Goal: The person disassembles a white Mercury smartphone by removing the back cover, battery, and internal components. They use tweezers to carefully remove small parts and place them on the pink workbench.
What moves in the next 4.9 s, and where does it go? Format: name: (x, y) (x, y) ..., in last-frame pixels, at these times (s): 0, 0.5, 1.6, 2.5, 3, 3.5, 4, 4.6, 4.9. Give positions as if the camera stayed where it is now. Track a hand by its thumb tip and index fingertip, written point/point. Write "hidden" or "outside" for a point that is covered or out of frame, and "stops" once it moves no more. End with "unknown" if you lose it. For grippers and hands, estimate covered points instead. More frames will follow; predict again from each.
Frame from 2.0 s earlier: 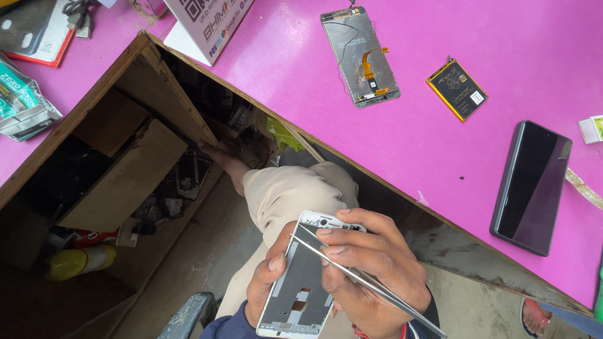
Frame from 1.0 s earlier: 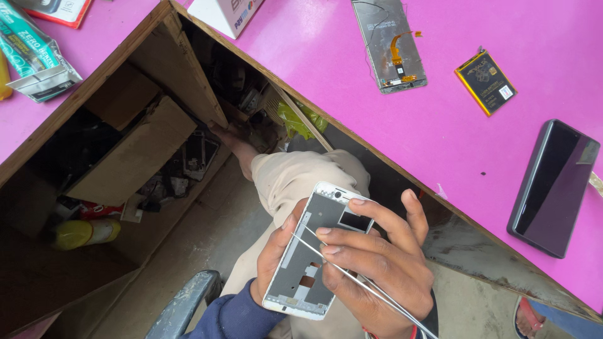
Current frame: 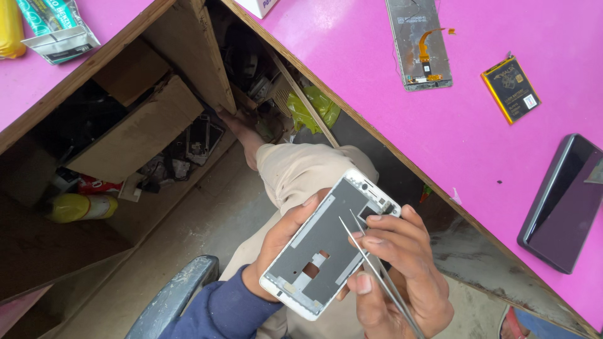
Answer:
white smartphone frame: (330, 245) (312, 250) (320, 249) (323, 242) (323, 239) (323, 235) stops
metal tweezers: (382, 278) (369, 273) (368, 282) (328, 298) (310, 312) (334, 314) (335, 299) (327, 294) (337, 289)
left hand: (310, 199)/(353, 197) (314, 199)/(354, 237) (317, 200)/(351, 211) (317, 193)/(349, 202) (315, 192)/(353, 200) (315, 190)/(360, 194) (315, 187)/(346, 193) (315, 187)/(360, 192) (314, 187)/(359, 193)
right hand: (366, 263)/(373, 241) (344, 259)/(356, 251) (326, 268)/(343, 262) (307, 283)/(317, 276) (285, 291)/(293, 290) (291, 291)/(299, 286) (312, 280)/(324, 278) (297, 279)/(306, 275) (302, 269)/(310, 266)

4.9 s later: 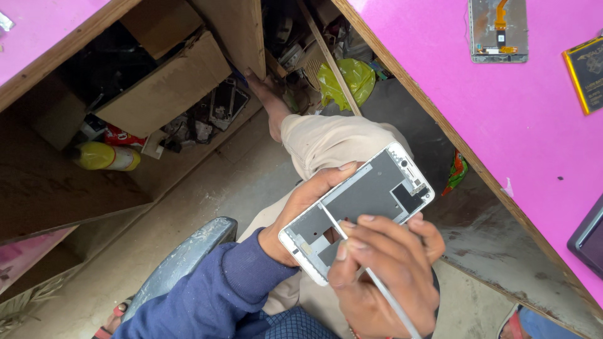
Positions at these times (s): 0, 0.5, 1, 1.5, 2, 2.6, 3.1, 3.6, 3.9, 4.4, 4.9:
white smartphone frame: (356, 214) (353, 212) (352, 216) (354, 215) (354, 214) (355, 216) (342, 196) (343, 190) (365, 208) (379, 237) (378, 238)
metal tweezers: (372, 275) (359, 284) (408, 269) (390, 273) (345, 305) (365, 306) (384, 308) (351, 316) (403, 312) (360, 307) (340, 307)
left hand: (349, 167)/(398, 177) (344, 165)/(391, 173) (343, 167)/(375, 175) (342, 167)/(369, 178) (343, 171)/(389, 181) (345, 172)/(389, 177) (303, 177)/(346, 139) (307, 176)/(343, 137) (340, 174)/(385, 162) (368, 228)/(394, 198) (372, 198)/(402, 214)
right hand: (334, 250)/(345, 247) (336, 262)/(351, 260) (361, 240)/(393, 235) (343, 234)/(369, 233) (304, 266)/(317, 258) (325, 277)/(341, 275) (328, 277)/(375, 294) (295, 284)/(344, 307) (357, 318)/(406, 291) (339, 279)/(352, 271) (329, 282)/(334, 266)

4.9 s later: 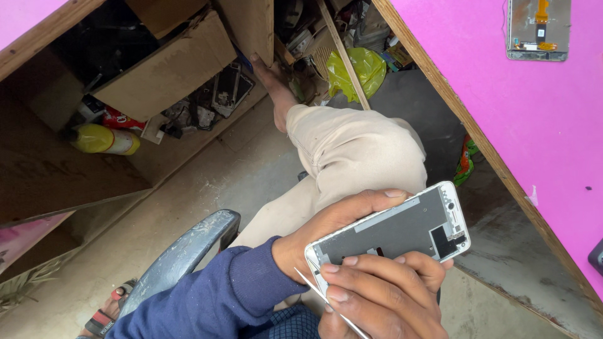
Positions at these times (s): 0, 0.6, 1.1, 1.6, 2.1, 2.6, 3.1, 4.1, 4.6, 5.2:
white smartphone frame: (388, 245) (381, 240) (377, 243) (379, 243) (360, 203) (357, 197) (370, 210) (362, 209) (384, 240) (386, 238)
metal tweezers: (349, 322) (340, 322) (373, 311) (374, 316) (370, 326) (359, 301) (424, 317) (386, 329) (412, 323) (360, 320)
left hand: (382, 202)/(415, 220) (385, 190)/(429, 222) (380, 187)/(421, 214) (378, 188)/(416, 212) (324, 157)/(388, 144) (318, 156)/(378, 144) (325, 188)/(367, 151) (324, 187)/(362, 148) (381, 189)/(413, 199) (384, 188)/(422, 210)
right hand: (338, 295)/(343, 277) (325, 294)/(336, 281) (335, 285)/(348, 270) (347, 299)/(362, 289) (346, 297)/(359, 297) (334, 283)/(353, 275) (334, 292)/(385, 311) (314, 286)/(343, 323) (389, 304)/(402, 302) (345, 295)/(353, 289)

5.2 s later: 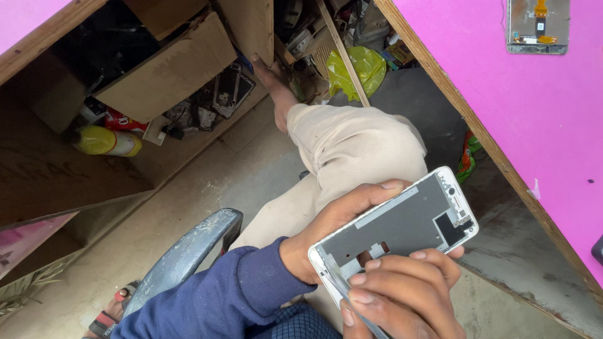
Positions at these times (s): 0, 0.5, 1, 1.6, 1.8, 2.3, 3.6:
white smartphone frame: (393, 239) (390, 236) (389, 240) (391, 241) (394, 241) (392, 241) (266, 277)
metal tweezers: (367, 322) (365, 319) (370, 328) (369, 317) (365, 317) (353, 315) (384, 303)
left hand: (390, 188)/(430, 210) (389, 183)/(427, 209) (390, 185)/(434, 216) (396, 186)/(433, 218) (398, 185)/(434, 220) (394, 187)/(430, 218) (225, 269)/(288, 177)
right hand: (352, 296)/(360, 291) (353, 294)/(373, 294) (376, 293)/(394, 275) (354, 300)/(369, 290) (351, 298)/(362, 293) (359, 311)/(367, 304) (335, 289)/(373, 298)

